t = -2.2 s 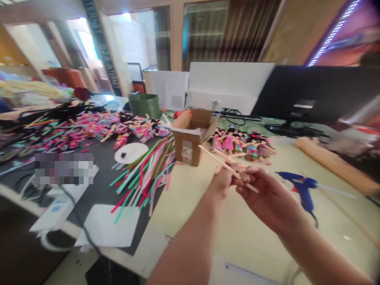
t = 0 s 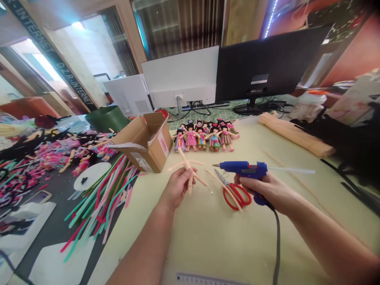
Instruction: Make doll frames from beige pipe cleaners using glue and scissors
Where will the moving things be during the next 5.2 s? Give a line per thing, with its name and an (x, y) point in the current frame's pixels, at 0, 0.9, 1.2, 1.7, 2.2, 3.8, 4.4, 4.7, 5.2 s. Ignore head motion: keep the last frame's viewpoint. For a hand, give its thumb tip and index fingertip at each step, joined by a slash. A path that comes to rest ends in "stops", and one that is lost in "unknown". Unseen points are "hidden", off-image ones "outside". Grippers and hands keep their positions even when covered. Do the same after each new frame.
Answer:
blue hot glue gun: (248, 171) (238, 181) (237, 182) (236, 182) (236, 182) (260, 165) stops
short beige pipe cleaner: (227, 190) (227, 190) (227, 190) (227, 190) (227, 190) (227, 190) (212, 176) (212, 176) (214, 186)
right hand: (238, 177)/(236, 180) (230, 186)/(232, 199) (229, 186)/(234, 199) (226, 187)/(235, 200) (226, 186)/(235, 200) (265, 187)/(286, 196) (218, 175)/(219, 179) (214, 176)/(212, 175) (207, 181)/(211, 186)

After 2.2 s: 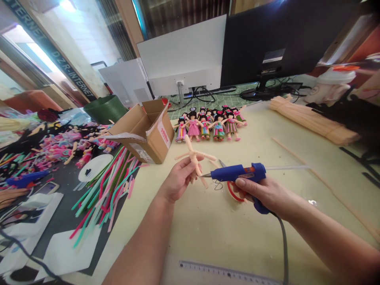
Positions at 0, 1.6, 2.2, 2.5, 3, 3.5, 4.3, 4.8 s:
beige pipe cleaner doll frame: (194, 158) (188, 158) (185, 156) (187, 158) (193, 160) (197, 160) (199, 162) (201, 162)
blue hot glue gun: (244, 174) (273, 155) stops
short beige pipe cleaner: (232, 179) (232, 179) (216, 168) (216, 168) (218, 179) (219, 185) (218, 186) (213, 184)
left hand: (196, 161)/(203, 159) (191, 160)/(196, 157) (192, 160)/(196, 156) (192, 161)/(197, 156) (197, 164)/(202, 160) (200, 166)/(206, 162) (203, 167)/(209, 163) (206, 168)/(207, 164)
right hand: (233, 179)/(241, 193) (274, 179)/(299, 188) (223, 166)/(224, 170) (219, 167)/(216, 166) (211, 173)/(215, 178) (208, 177)/(215, 181) (206, 178)/(220, 182) (208, 179)/(209, 184)

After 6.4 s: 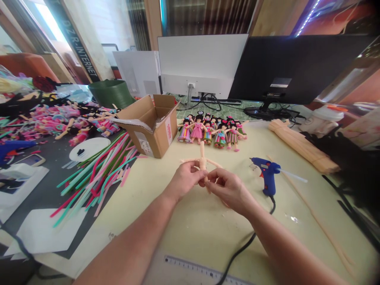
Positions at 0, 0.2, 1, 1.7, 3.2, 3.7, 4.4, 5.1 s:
beige pipe cleaner doll frame: (202, 164) (200, 162) (202, 162) (203, 161) (181, 144) (184, 146) (196, 154) (197, 177)
short beige pipe cleaner: (208, 180) (207, 180) (211, 179) (211, 178) (198, 184) (177, 209) (202, 201) (227, 189)
left hand: (209, 171)/(207, 170) (206, 167)/(204, 166) (209, 177)/(206, 163) (212, 178)/(207, 163) (201, 161)/(186, 143) (203, 164)/(194, 159) (205, 165)/(205, 157) (197, 153)/(195, 149)
right hand: (206, 182)/(207, 183) (208, 177)/(209, 183) (212, 179)/(212, 182) (213, 177)/(213, 181) (204, 165)/(203, 169) (202, 166)/(212, 179) (214, 166)/(220, 176) (235, 175)/(230, 181)

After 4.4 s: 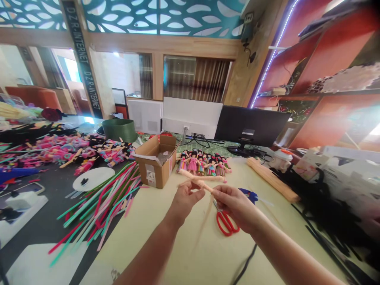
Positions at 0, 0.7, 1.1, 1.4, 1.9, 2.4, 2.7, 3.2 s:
beige pipe cleaner doll frame: (199, 182) (202, 198) (213, 202) (208, 195) (211, 193) (205, 198) (203, 199) (207, 201)
short beige pipe cleaner: (205, 218) (221, 207) (223, 211) (224, 215) (226, 221) (226, 195) (227, 189) (230, 206)
left hand: (206, 190)/(205, 185) (202, 181)/(199, 179) (228, 206)/(221, 211) (231, 201)/(224, 208) (227, 205)/(233, 201) (217, 197)/(218, 202) (225, 209)/(217, 209) (230, 210)/(228, 210)
right hand: (211, 190)/(216, 199) (225, 197)/(222, 201) (229, 206)/(226, 209) (234, 202)/(231, 204) (235, 199)/(237, 209) (237, 209)/(229, 210) (234, 213)/(228, 214) (234, 206)/(236, 214)

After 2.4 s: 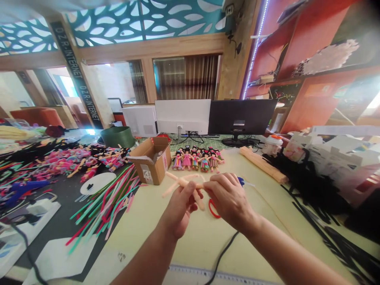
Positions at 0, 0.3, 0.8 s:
short beige pipe cleaner: (201, 179) (202, 174) (204, 187)
left hand: (192, 180)/(197, 186) (200, 189)/(195, 191) (203, 189)/(203, 190)

